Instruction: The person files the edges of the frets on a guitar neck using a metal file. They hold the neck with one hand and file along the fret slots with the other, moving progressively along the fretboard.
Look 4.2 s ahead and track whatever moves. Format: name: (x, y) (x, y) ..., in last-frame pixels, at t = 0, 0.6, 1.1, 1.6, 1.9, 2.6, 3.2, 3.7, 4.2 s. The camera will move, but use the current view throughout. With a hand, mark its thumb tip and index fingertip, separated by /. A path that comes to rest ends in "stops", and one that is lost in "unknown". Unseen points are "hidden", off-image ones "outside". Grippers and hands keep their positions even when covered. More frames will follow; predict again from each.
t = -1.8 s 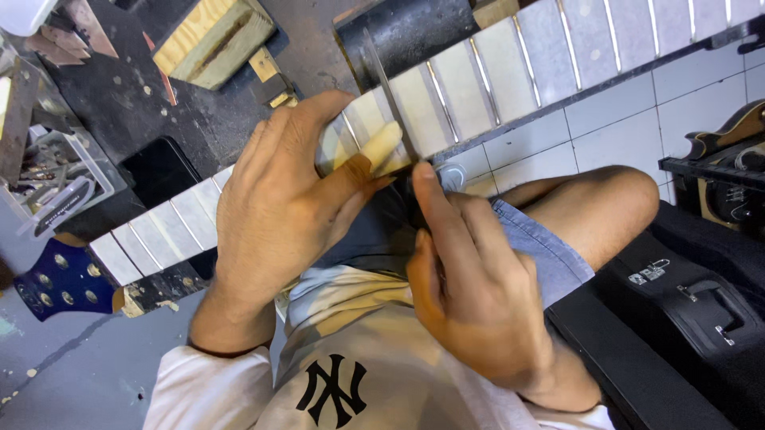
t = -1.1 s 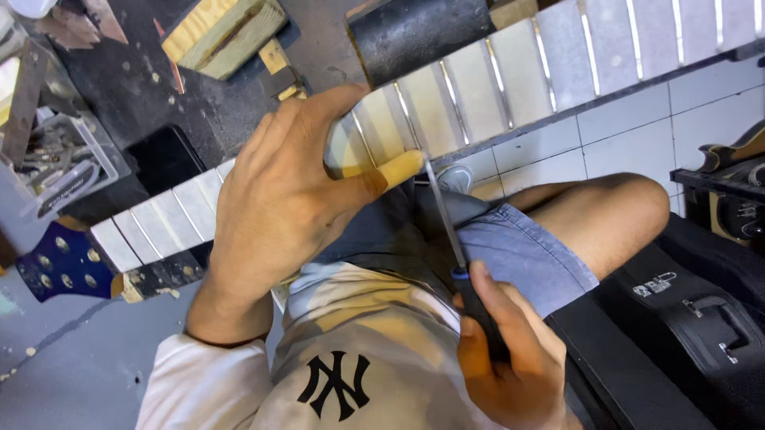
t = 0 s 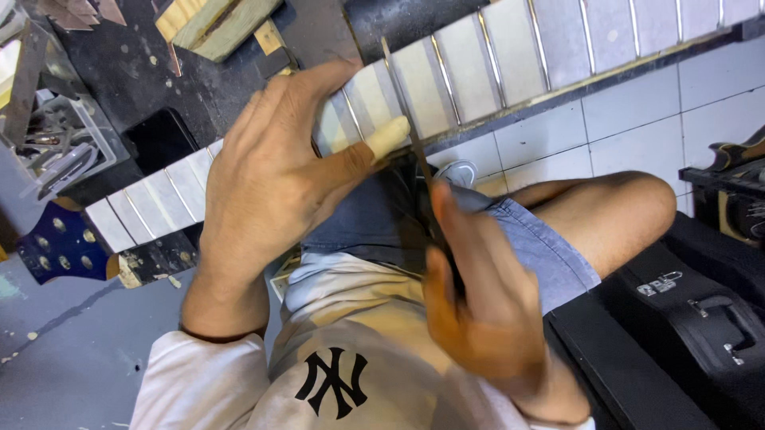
metal file with black and blue handle: (423, 165) (443, 227) (433, 200) (434, 259) (406, 266) (564, 173) (569, 192) (574, 142) (560, 135)
guitar with taped neck and blue headstock: (400, 96) (398, 93) (401, 102) (393, 97) (390, 96) (481, 56) (474, 60) (492, 52) (491, 51)
left hand: (367, 145)/(350, 75) (375, 149)/(366, 152) (382, 150)/(340, 135) (359, 149)/(356, 104) (377, 156)/(360, 113) (441, 119)/(483, 114) (442, 118)/(482, 106) (493, 102)/(479, 116) (487, 102)/(487, 113)
right hand: (438, 254)/(443, 195) (459, 285)/(460, 239) (450, 265)/(471, 207) (452, 313)/(462, 253) (429, 314)/(433, 259) (577, 240)/(587, 178) (587, 260)/(594, 205) (583, 216)/(596, 153) (567, 210)/(582, 145)

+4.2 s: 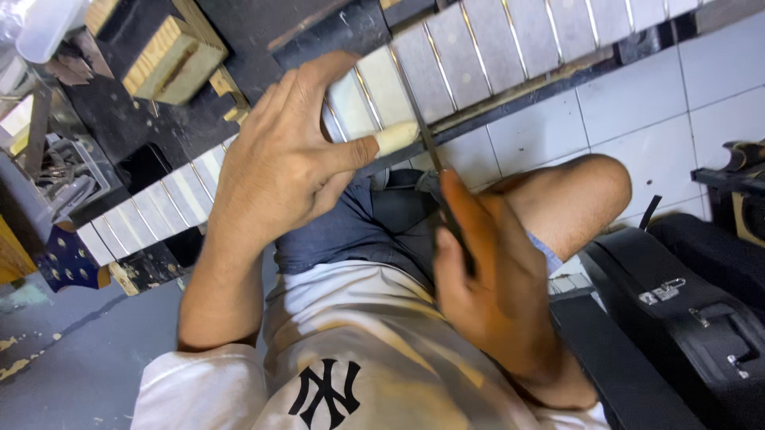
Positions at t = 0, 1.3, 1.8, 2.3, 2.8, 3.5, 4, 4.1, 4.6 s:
metal file with black and blue handle: (436, 167) (402, 217) (373, 281) (317, 254) (328, 208) (359, 266) (334, 244) (332, 243) (300, 221)
guitar with taped neck and blue headstock: (368, 100) (336, 125) (337, 125) (303, 148) (249, 151) (273, 164) (268, 162) (270, 160) (293, 150)
left hand: (371, 142)/(375, 150) (362, 153)/(332, 138) (371, 150)/(296, 106) (290, 200)/(240, 162) (228, 206)/(207, 178) (252, 212)/(208, 190) (250, 233)/(216, 212) (257, 221)/(243, 215) (254, 207)/(277, 189)
right hand: (451, 231)/(452, 176) (418, 283)/(426, 230) (393, 336)/(400, 289) (329, 312)/(339, 254) (312, 269)/(343, 219) (359, 335)/(387, 278) (350, 303)/(356, 249) (348, 305)/(355, 250) (318, 276)/(305, 229)

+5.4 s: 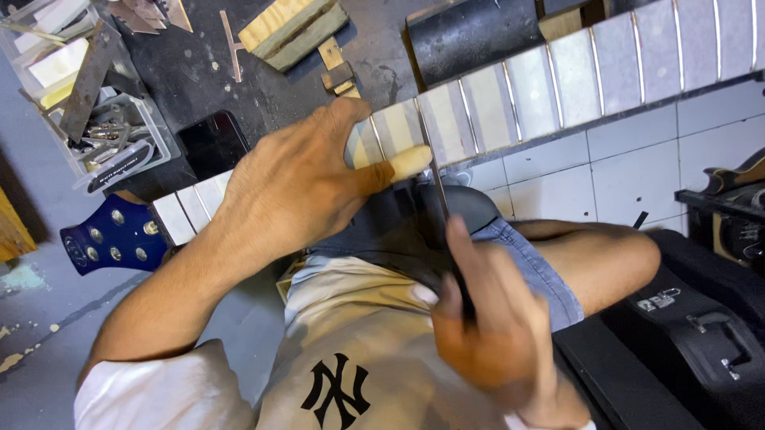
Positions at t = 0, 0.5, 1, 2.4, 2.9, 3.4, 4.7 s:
metal file with black and blue handle: (445, 215) (436, 167) (458, 242) (446, 231) (439, 186) (453, 236) (437, 167)
left hand: (390, 160)/(366, 123) (367, 178)/(400, 147) (401, 163)/(377, 110) (387, 178)/(377, 114) (387, 162)/(374, 106) (371, 181)/(382, 164) (404, 154)/(378, 111)
right hand: (455, 282)/(456, 227) (450, 240)/(447, 175) (471, 300)/(479, 250) (450, 286)/(455, 241) (450, 250)/(455, 201) (462, 292)/(470, 249) (441, 233)/(451, 168)

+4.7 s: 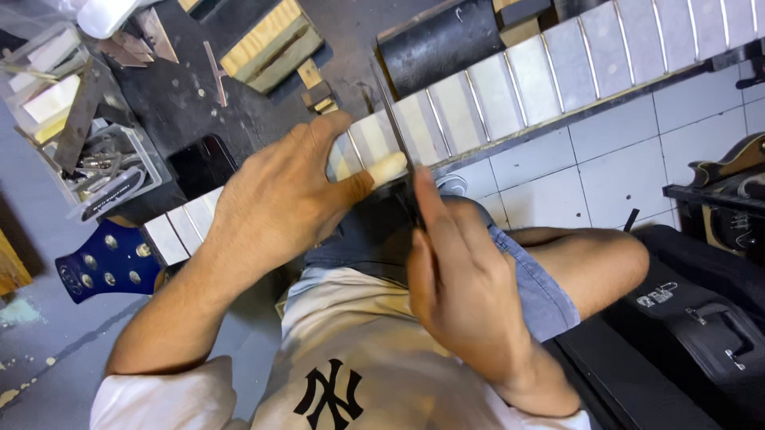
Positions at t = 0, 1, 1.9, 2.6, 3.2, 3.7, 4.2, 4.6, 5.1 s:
metal file with black and blue handle: (411, 173) (413, 168) (410, 159) (445, 253) (485, 229) (445, 252) (428, 202) (437, 208) (429, 200)
left hand: (380, 163)/(355, 125) (362, 157)/(352, 126) (355, 187)/(360, 171) (353, 189)/(367, 175) (362, 187)/(357, 166) (356, 193)/(362, 179) (357, 186)/(368, 179) (356, 192)/(367, 183) (360, 186)/(366, 179)
right hand: (421, 235)/(425, 173) (438, 233)/(435, 174) (441, 224)/(434, 164) (468, 310)/(465, 263) (496, 291)/(507, 237) (466, 307)/(467, 261) (447, 260)/(447, 209) (458, 265)/(462, 213) (454, 259)/(449, 202)

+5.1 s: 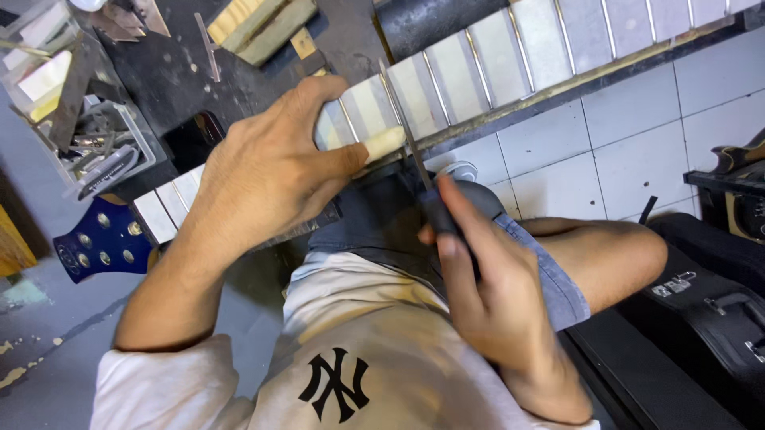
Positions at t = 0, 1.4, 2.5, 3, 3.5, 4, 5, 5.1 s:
metal file with black and blue handle: (424, 178) (418, 166) (426, 178) (411, 147) (408, 141) (419, 164) (426, 225) (422, 222)
left hand: (354, 165)/(360, 157) (364, 153)/(357, 95) (362, 152)/(360, 102) (347, 166)/(353, 125) (336, 173)/(347, 132) (348, 176)/(362, 164) (353, 167)/(353, 151) (359, 165)/(352, 103)
right hand: (450, 240)/(446, 181) (436, 231)/(427, 179) (453, 242)/(452, 186) (442, 222)/(438, 158) (439, 209)/(433, 145) (449, 225)/(443, 168) (439, 280)/(433, 239) (434, 281)/(434, 236)

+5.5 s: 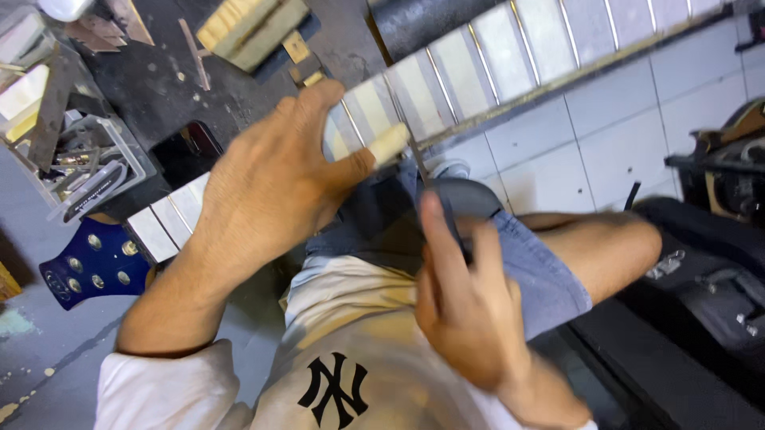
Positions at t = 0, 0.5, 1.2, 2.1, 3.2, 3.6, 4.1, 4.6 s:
metal file with black and blue handle: (423, 177) (415, 156) (416, 171) (443, 217) (416, 152) (433, 193) (419, 169) (418, 172)
left hand: (346, 172)/(372, 121) (372, 148)/(343, 97) (363, 157)/(346, 94) (375, 145)/(343, 99) (367, 145)/(343, 92) (366, 140)/(342, 97) (353, 149)/(345, 100) (363, 149)/(341, 104)
right hand: (426, 267)/(430, 200) (429, 250)/(418, 174) (420, 248)/(422, 185) (456, 280)/(458, 234) (426, 225)/(429, 163) (446, 262)/(449, 214) (433, 248)/(427, 188) (452, 257)/(417, 197)

